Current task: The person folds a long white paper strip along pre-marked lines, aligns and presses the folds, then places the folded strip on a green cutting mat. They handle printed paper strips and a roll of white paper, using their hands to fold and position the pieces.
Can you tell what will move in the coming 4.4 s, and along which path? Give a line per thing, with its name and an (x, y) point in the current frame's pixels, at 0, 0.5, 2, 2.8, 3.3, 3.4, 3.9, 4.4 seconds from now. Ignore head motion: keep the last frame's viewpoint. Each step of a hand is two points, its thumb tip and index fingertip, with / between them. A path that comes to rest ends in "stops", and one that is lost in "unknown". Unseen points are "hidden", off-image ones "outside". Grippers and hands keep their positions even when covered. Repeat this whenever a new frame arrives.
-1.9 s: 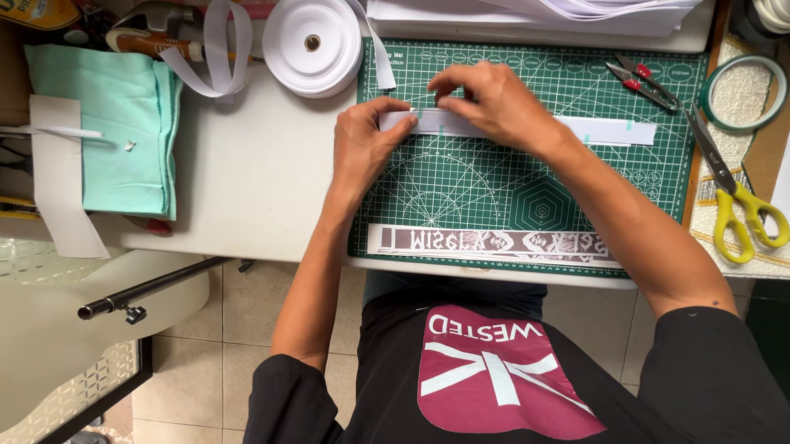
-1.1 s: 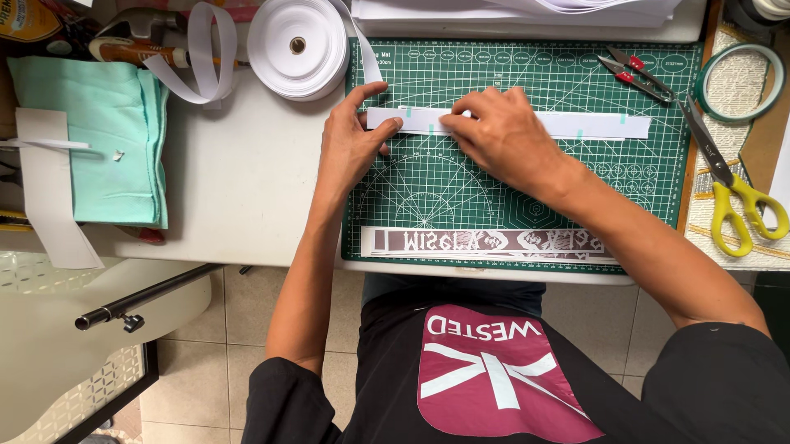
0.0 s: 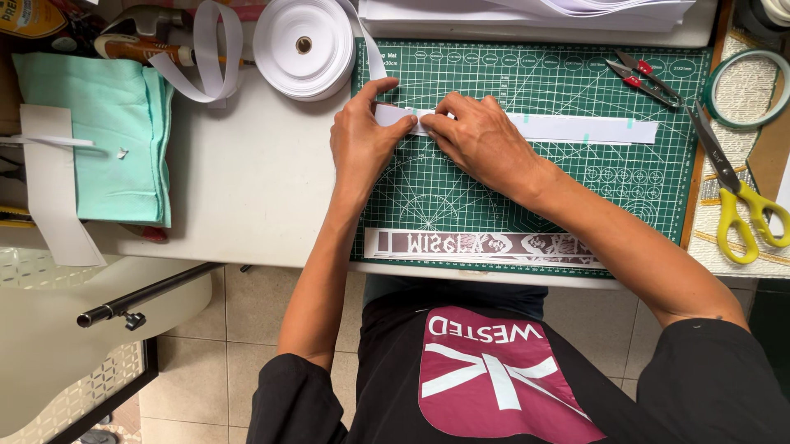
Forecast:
white ribbon-and-paper strip with green tape tabs: (515, 126) (525, 136) (593, 171) (587, 172) (575, 170) (568, 170) (549, 176) (543, 173)
left hand: (416, 119)/(396, 81) (424, 129)/(414, 110) (478, 159)/(464, 149) (462, 159)/(446, 147) (450, 157)/(435, 149) (445, 156)/(432, 149) (434, 163)/(423, 154) (429, 159)/(416, 152)
right hand: (430, 140)/(423, 123) (448, 144)/(439, 131) (494, 138)/(476, 106) (458, 155)/(426, 95) (447, 149)/(413, 92) (456, 137)/(425, 91) (457, 174)/(444, 151) (446, 165)/(435, 149)

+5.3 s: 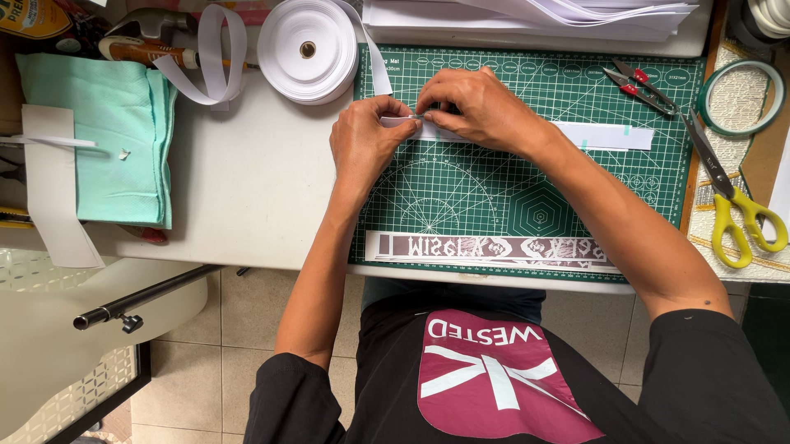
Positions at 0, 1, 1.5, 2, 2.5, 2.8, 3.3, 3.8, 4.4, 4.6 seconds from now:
white ribbon-and-paper strip with green tape tabs: (515, 133) (515, 131) (517, 144) (529, 156) (520, 171) (530, 189) (589, 228) (532, 221) (484, 310) (470, 319)
left hand: (420, 123)/(409, 119) (417, 125)/(405, 118) (426, 141)/(417, 126) (450, 152)/(439, 143) (456, 165)/(445, 153) (473, 184)/(462, 169) (539, 223)/(530, 208) (498, 238)/(495, 221) (397, 276)/(395, 269) (381, 279)/(388, 264)
right hand: (426, 122)/(424, 114) (419, 119)/(420, 113) (482, 109)/(479, 99) (497, 158)/(490, 129) (515, 143)/(508, 126) (550, 149)/(542, 134) (623, 189)/(615, 160) (573, 230)/(558, 189) (541, 347)/(524, 298) (526, 363)/(513, 308)

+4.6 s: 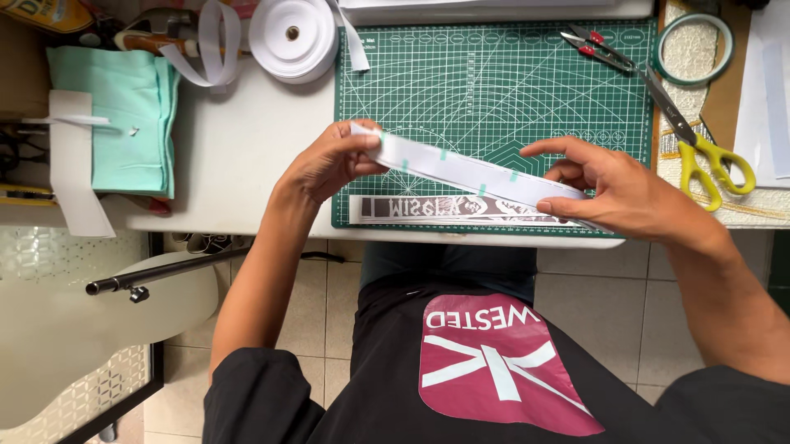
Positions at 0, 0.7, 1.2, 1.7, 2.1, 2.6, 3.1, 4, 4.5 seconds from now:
white ribbon-and-paper strip with green tape tabs: (475, 174) (410, 214) (404, 197) (419, 174) (446, 155) (467, 144) (478, 139) (491, 127) (493, 120)
left hand: (376, 132)/(385, 133) (402, 216)/(407, 189) (403, 207)/(402, 180) (422, 177)/(423, 159) (457, 161)/(458, 140) (475, 151)/(478, 134) (487, 148)/(494, 134) (499, 133)/(504, 111) (490, 103)/(503, 94)
right hand: (541, 209)/(524, 153) (460, 277)/(475, 221) (451, 264)/(466, 209) (455, 231)/(465, 180) (465, 212)/(476, 157) (494, 189)/(492, 144) (516, 165)/(502, 134) (507, 126)/(502, 118) (507, 124)/(501, 117)

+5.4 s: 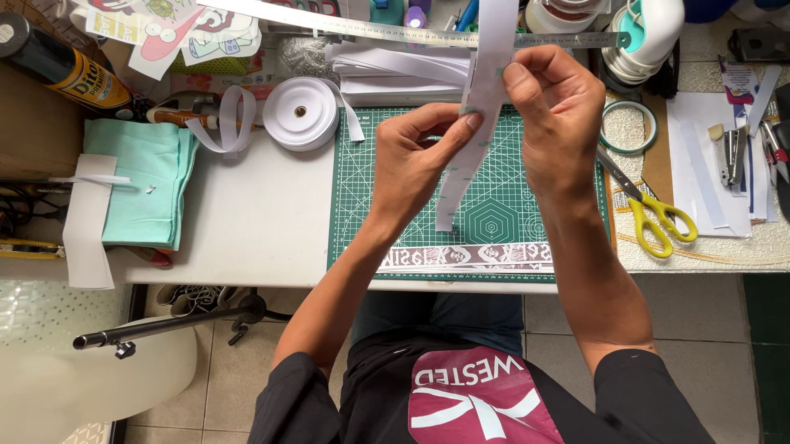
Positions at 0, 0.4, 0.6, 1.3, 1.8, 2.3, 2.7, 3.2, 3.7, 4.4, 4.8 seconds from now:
white ribbon-and-paper strip with green tape tabs: (475, 133) (471, 129) (478, 129) (476, 120) (477, 124) (469, 121) (467, 122) (468, 111) (466, 113) (461, 111) (458, 117)
left hand: (475, 124)/(481, 113) (474, 115)/(477, 100) (478, 114)/(481, 97) (455, 100)/(467, 90) (453, 97)/(468, 96) (441, 110)/(430, 95) (456, 126)/(448, 103) (454, 118)/(445, 94) (452, 108)/(451, 92) (446, 102)/(446, 95) (442, 106)/(443, 96)
right hand: (513, 71)/(505, 67) (503, 83)/(495, 63) (490, 83)/(489, 74) (482, 92)/(477, 72) (477, 98)/(471, 76) (472, 93)/(466, 71) (466, 100)/(462, 82) (462, 95)/(456, 79) stops

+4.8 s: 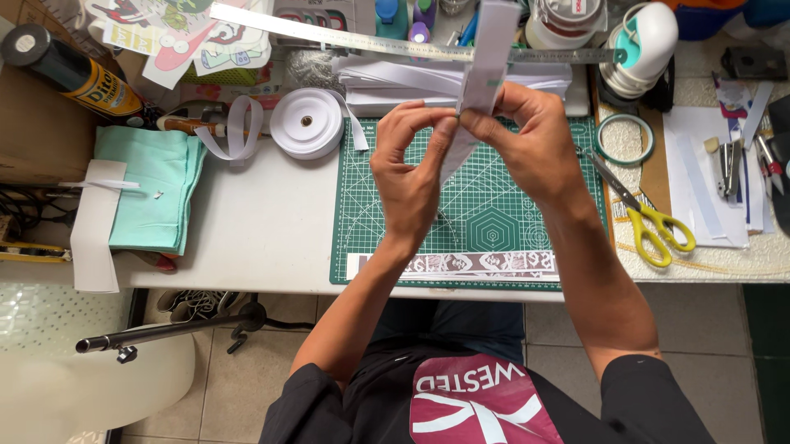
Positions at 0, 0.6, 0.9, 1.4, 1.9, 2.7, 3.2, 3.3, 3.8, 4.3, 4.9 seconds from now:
white ribbon-and-paper strip with green tape tabs: (465, 136) (427, 178) (410, 189) (423, 234) (423, 232) (417, 223) (418, 223) (418, 223) (416, 222) (417, 223) (409, 221)
left hand: (451, 127)/(452, 117) (412, 160)/(434, 149) (378, 166)/(394, 154) (392, 255)/(400, 258) (430, 231)/(427, 220) (424, 216)/(422, 211) (423, 216)/(423, 211) (423, 217)/(423, 212) (423, 216)/(421, 211) (424, 214)/(423, 210) (412, 216)/(410, 216)
right hand: (465, 117)/(458, 103) (440, 142)/(423, 136) (435, 202)/(420, 181) (446, 240)/(436, 208) (452, 236)/(445, 209) (437, 222)/(433, 217) (436, 221)/(433, 215) (435, 221)/(433, 215) (431, 219)/(431, 215) (428, 218)/(431, 214) (478, 225)/(464, 186)

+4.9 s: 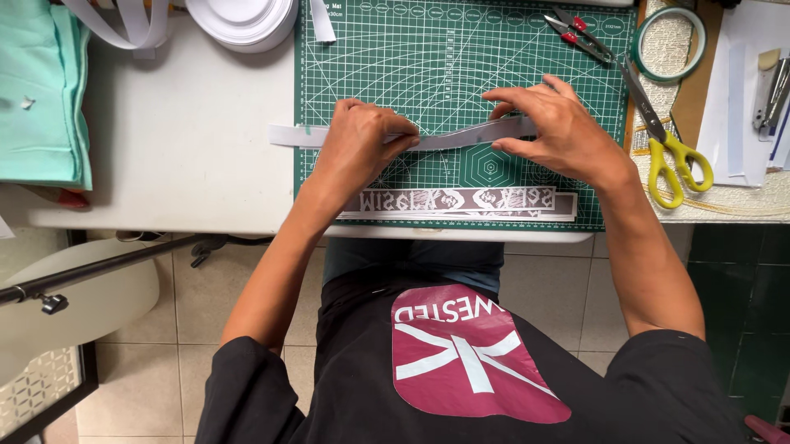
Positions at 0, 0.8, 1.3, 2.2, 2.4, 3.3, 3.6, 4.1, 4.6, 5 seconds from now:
white ribbon-and-paper strip with green tape tabs: (412, 142) (409, 140) (416, 135) (420, 136) (421, 136) (420, 135) (419, 135) (420, 134) (435, 134) (497, 89)
left hand: (417, 137)/(415, 136) (494, 135)/(495, 128) (517, 131)/(515, 124) (524, 128)/(526, 120) (526, 129)/(526, 122) (526, 128)/(525, 120) (524, 128)/(524, 121) (526, 125)/(525, 116) (509, 138)/(510, 118) (546, 18)/(548, 24)
right hand: (497, 150)/(486, 98) (510, 144)/(502, 94) (530, 135)/(535, 98) (542, 134)/(541, 125) (543, 132)/(542, 124) (537, 130)/(541, 124) (537, 129)/(539, 125) (532, 131)/(539, 122) (548, 121)/(551, 117) (610, 56)/(611, 25)

